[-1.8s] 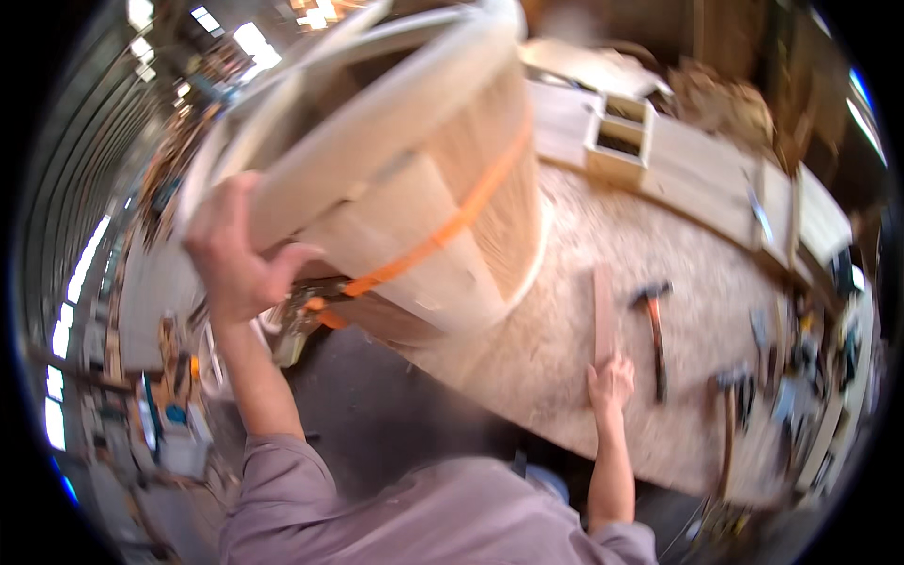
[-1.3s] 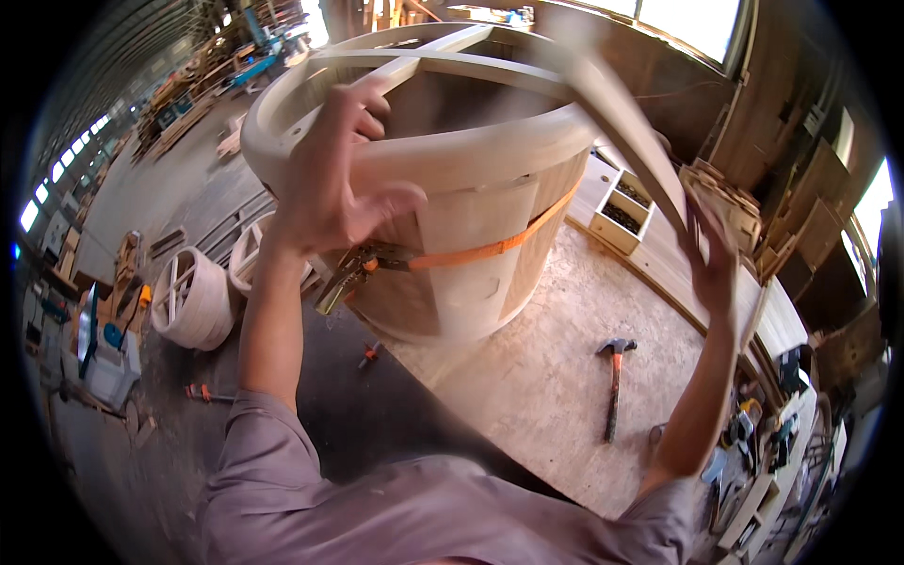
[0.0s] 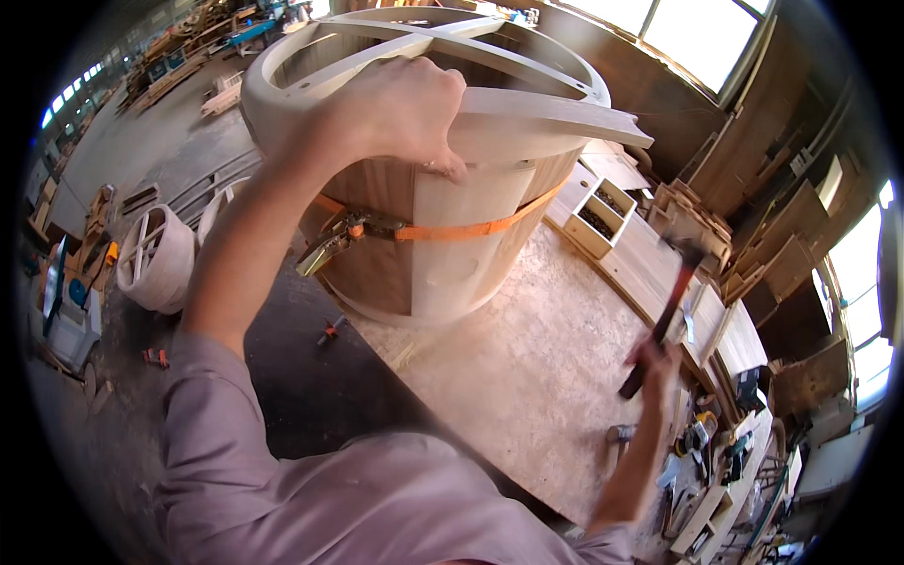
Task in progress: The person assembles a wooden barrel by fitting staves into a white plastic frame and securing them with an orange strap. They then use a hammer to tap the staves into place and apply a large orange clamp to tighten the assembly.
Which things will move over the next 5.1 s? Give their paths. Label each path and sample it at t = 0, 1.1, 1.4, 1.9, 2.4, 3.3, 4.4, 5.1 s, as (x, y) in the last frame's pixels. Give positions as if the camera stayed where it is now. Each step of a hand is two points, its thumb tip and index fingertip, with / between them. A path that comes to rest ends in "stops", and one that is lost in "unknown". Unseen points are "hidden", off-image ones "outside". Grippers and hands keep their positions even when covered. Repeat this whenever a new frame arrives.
wooden barrel with pale round frame: (424, 177) (416, 184) (418, 193) (420, 208) (423, 223) (399, 180) (411, 127) (446, 187)
orange ratchet strap: (445, 232) (445, 232) (445, 232) (445, 232) (445, 232) (434, 219) (412, 221) (461, 192)
curved wooden strip: (544, 113) (548, 119) (557, 122) (550, 138) (498, 143) (388, 84) (438, 131) (635, 149)
claw hammer with orange and black handle: (671, 304) (603, 322) (564, 406) (568, 378) stops
left hand: (451, 171)/(431, 104) (452, 162)/(433, 88) (445, 138)/(428, 80) (477, 129)/(444, 91) (472, 137)/(450, 77) (293, 116)/(323, 67) (345, 159)/(294, 107) (575, 121)/(584, 43)
right hand: (652, 333)/(644, 343) (594, 345)/(590, 340) (553, 420)/(553, 422) (536, 242)/(531, 221) (542, 182)/(486, 156) (452, 273)/(494, 253) (500, 227)/(545, 201) (657, 210)/(685, 184)

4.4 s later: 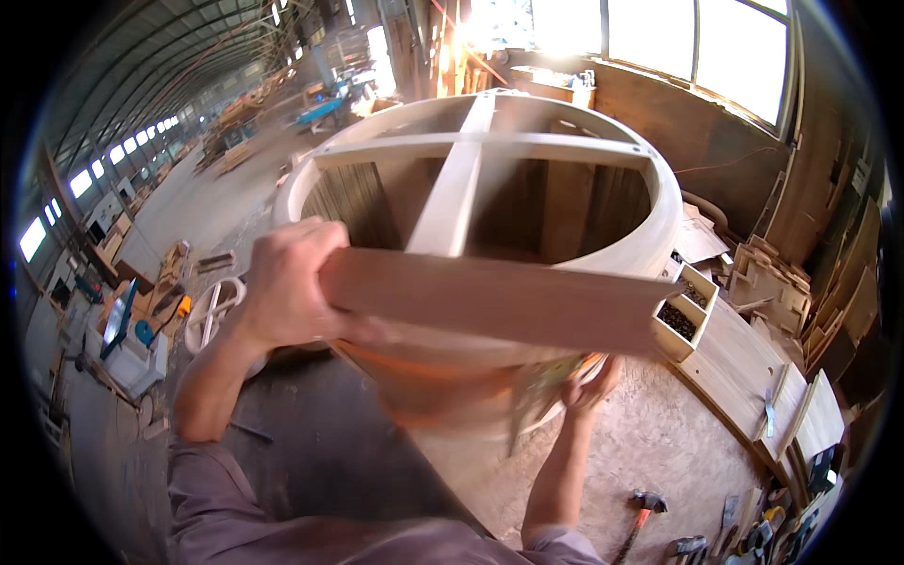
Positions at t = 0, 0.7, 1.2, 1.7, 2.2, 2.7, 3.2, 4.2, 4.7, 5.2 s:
wooden barrel with pale round frame: (473, 254) (512, 333) (495, 317) (499, 366) (388, 284) (481, 286) (468, 270) (495, 267) stops
orange ratchet strap: (473, 379) (526, 367) (492, 367) (487, 373) (416, 312) (405, 364) (497, 349) (531, 366) (526, 378) (537, 388)
curved wooden strip: (494, 299) (732, 304) (667, 450) (647, 465) (647, 472) stops
left hand: (388, 330)/(324, 265) (663, 291)/(670, 162) (368, 334)/(398, 223) (449, 303)/(436, 231) (382, 206)/(380, 223) (344, 198)/(348, 202) (310, 193)/(314, 212) (541, 432)/(522, 441) (435, 394)/(413, 383) (369, 320)/(376, 236)
right hand: (573, 369)/(624, 332) (745, 349)/(778, 315) (647, 491)/(658, 492) (655, 466)/(678, 461) (477, 387)/(538, 371) (508, 400)/(547, 383) (647, 317)/(657, 313) (681, 300)/(662, 304) (670, 296)/(670, 312) (678, 294)/(673, 305)

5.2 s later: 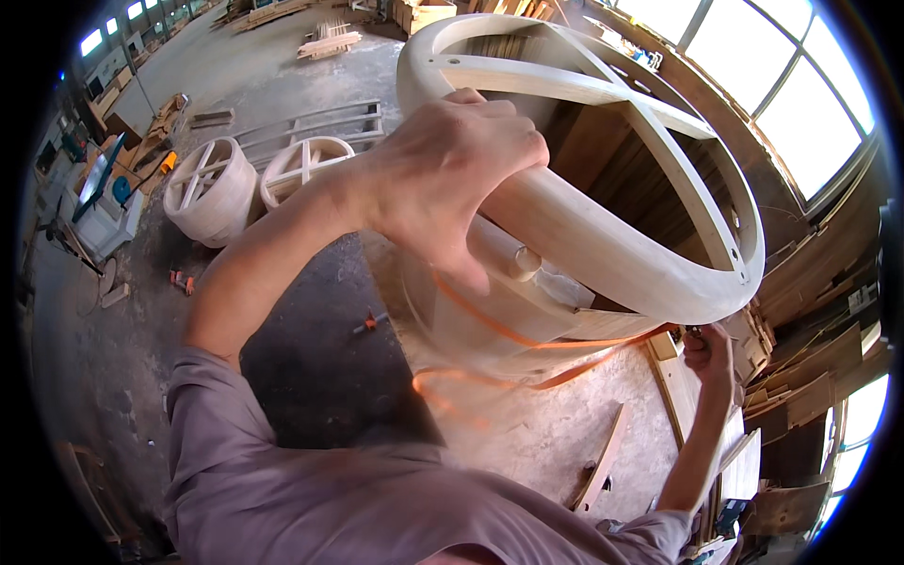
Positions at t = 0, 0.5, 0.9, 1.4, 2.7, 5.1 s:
wooden barrel with pale round frame: (572, 219) (564, 241) (563, 233) (574, 258) (598, 253) (508, 247)
orange ratchet strap: (551, 343) (522, 338) (537, 297) (565, 271) (581, 294) (505, 303)
left hand: (471, 254)/(530, 168) (463, 251)/(531, 159) (456, 251)/(504, 144) (687, 315)/(666, 242) (667, 247)/(640, 222) (465, 227)/(553, 168)
right hand: (707, 317)/(697, 323) (706, 322)/(698, 339) (690, 308)/(679, 321) (692, 303)/(678, 321) (695, 322)/(678, 318) (575, 297)/(616, 286)

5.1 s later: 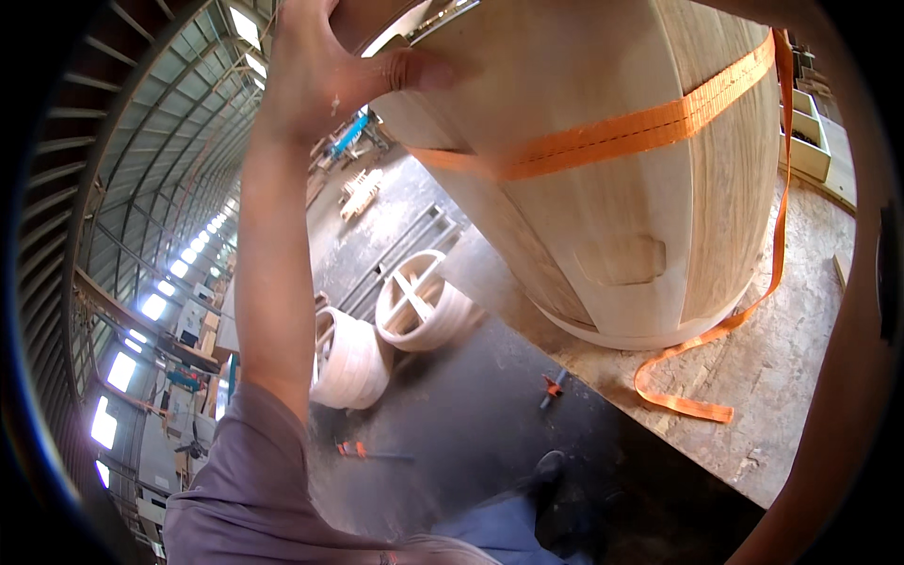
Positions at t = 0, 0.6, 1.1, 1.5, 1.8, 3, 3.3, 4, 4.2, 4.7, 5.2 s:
wooden barrel with pale round frame: (593, 162) (543, 169) (533, 146) (539, 147) (562, 134) (513, 115) (516, 130) (491, 158) (484, 151) (512, 152) (504, 148)
orange ratchet strap: (600, 138) (466, 137) stops
left hand: (456, 90)/outside (473, 52)/outside (450, 40)/outside (462, 37)/outside (472, 33)/outside (463, 73)/outside (474, 45)/outside (509, 41)/outside (518, 42)/outside (519, 48)/outside (519, 21)/outside
right hand: outside outside outside (771, 160)/(769, 199) (605, 144)/(613, 241) (511, 119)/(600, 44) (562, 103)/(612, 52) (506, 44)/(659, 19) (524, 48)/(659, 13) (519, 50)/(656, 15) (509, 40)/(638, 4)

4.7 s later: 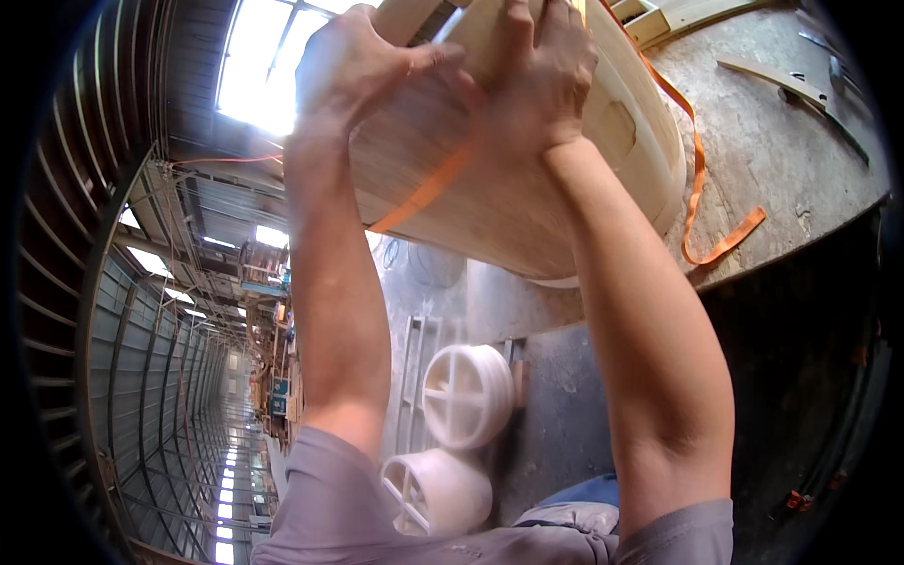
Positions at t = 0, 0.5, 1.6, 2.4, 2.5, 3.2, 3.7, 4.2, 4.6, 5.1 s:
wooden barrel with pale round frame: (501, 141) (492, 145) (525, 141) (503, 32) (517, 36) (466, 72) (487, 84) (484, 68) (458, 108) (515, 120)
orange ratchet strap: (438, 181) (438, 181) (438, 181) (438, 181) (438, 181) (554, 146) (585, 122) (582, 62) (560, 160) (567, 192)
left hand: (468, 58)/(404, 32) (461, 39)/(428, 6) (445, 37)/(401, 19) (465, 79)/(395, 37) (413, 72)/(368, 84) (301, 165)/(333, 182) (366, 43)/(398, 110) outside (393, 205)/(372, 137) (424, 171)/(418, 97)
right hand: (458, 69)/outside (446, 67)/outside (443, 82)/outside (806, 201)/(808, 181) (790, 194)/(790, 171) (615, 166)/(620, 75) (668, 75)/(640, 1) outside (517, 22)/outside (515, 32)/outside

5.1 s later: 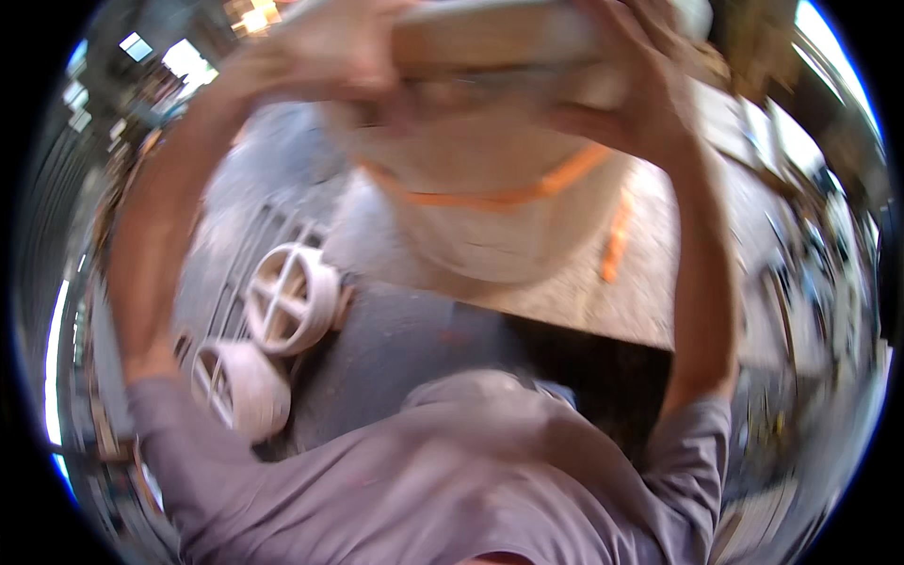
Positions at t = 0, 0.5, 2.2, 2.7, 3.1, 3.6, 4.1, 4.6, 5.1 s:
wooden barrel with pale round frame: (494, 141) (520, 101) (582, 97) (581, 87) (583, 78) (586, 67) (598, 63) (555, 87) (545, 107)
orange ratchet strap: (487, 199) (545, 155) stops
wide-blade scraper: (781, 221) (781, 221) hidden (683, 250) stops
long chisel with wooden handle: hidden hidden hidden (806, 234) (806, 234) (784, 227) (801, 213) (768, 126) (762, 106)
left hand: (393, 125)/(426, 53) (337, 112)/(376, 67) (513, 75)/(481, 13) (478, 74)/outside unknown
right hand: (551, 84)/outside (447, 239)/(499, 166) unknown

